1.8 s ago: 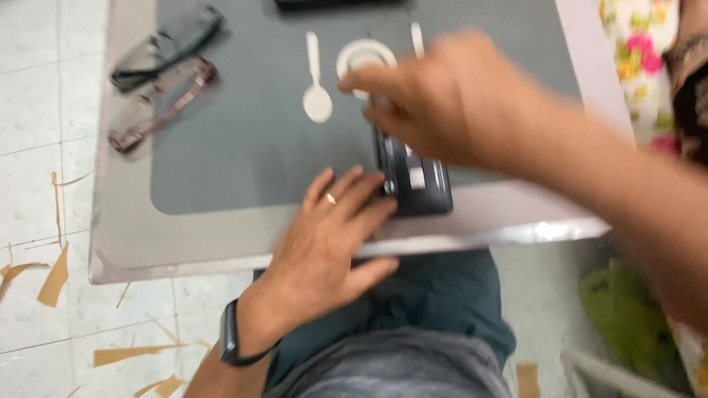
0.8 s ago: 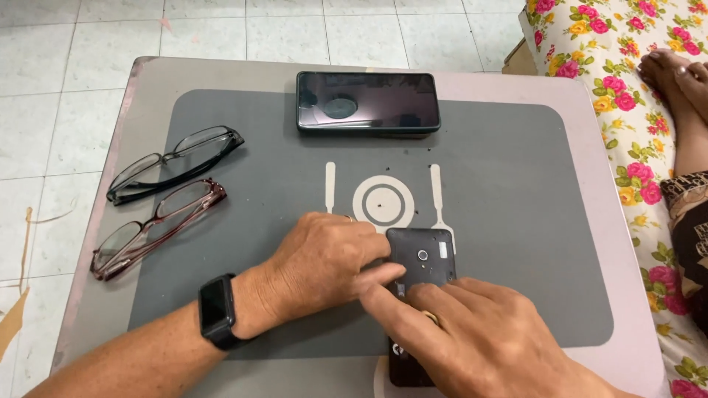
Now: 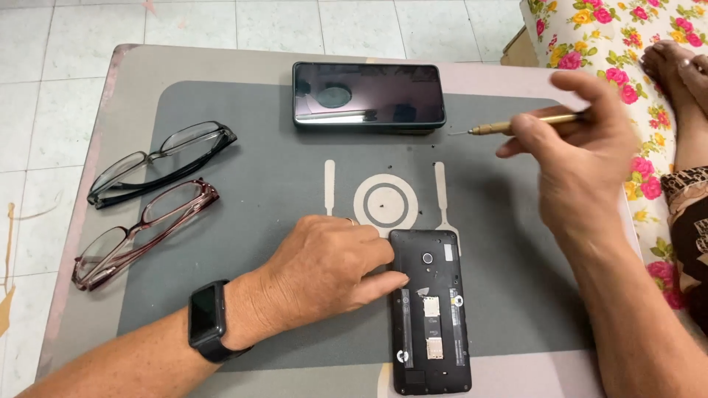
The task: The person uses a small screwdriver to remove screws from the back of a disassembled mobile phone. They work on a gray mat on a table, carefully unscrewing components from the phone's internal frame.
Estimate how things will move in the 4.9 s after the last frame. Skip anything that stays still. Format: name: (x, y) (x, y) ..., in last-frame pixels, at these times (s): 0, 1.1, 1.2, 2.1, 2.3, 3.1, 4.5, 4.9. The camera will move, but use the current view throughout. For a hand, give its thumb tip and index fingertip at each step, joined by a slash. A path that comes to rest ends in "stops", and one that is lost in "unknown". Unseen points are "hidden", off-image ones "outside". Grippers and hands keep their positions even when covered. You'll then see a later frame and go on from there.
small gold precision screwdriver: (522, 124) (515, 186) (519, 213) (519, 225) (528, 219) (527, 232) (517, 231) (520, 230)
left hand: (402, 271)/(363, 268) (398, 275)/(373, 265) (398, 276)/(376, 263) (398, 277)/(375, 264) (393, 285)/(375, 270) stops
right hand: (516, 119)/(548, 81) (518, 179)/(541, 141) (520, 204)/(545, 167) (519, 216)/(541, 181) (535, 210)/(554, 179) (531, 222)/(550, 190) (515, 223)/(538, 195) (520, 225)/(546, 189)

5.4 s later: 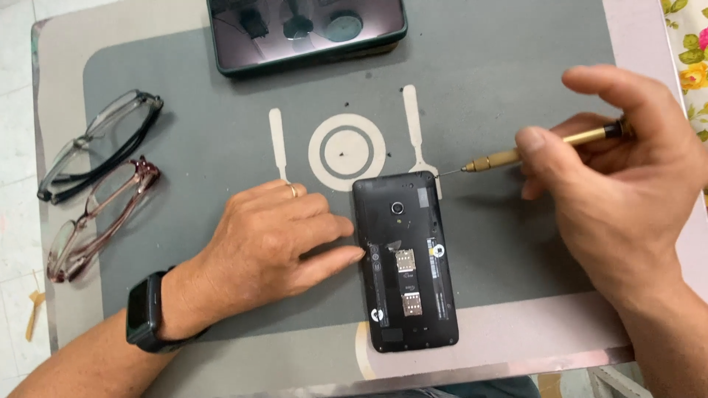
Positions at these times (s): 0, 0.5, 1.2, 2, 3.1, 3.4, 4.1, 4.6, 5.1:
small gold precision screwdriver: (529, 153) (526, 150) (517, 155) (518, 160) (449, 143) (444, 129) (427, 110) (432, 134) (431, 125)
left hand: (363, 247)/(341, 235) (365, 243)/(345, 232) (364, 243)/(346, 232) (364, 244)/(344, 233) (386, 279)/(386, 241) (397, 290)/(392, 225) (442, 318)/(415, 246) (442, 337)/(415, 259) (450, 366)/(415, 272)
right hand: (525, 131)/(569, 84) (521, 124)/(560, 85) (508, 130)/(548, 86) (509, 145)/(542, 96) (428, 144)/(410, 80) (430, 136)/(392, 58) (411, 83)/(417, 15) (449, 100)/(414, 72) (447, 89)/(419, 49)

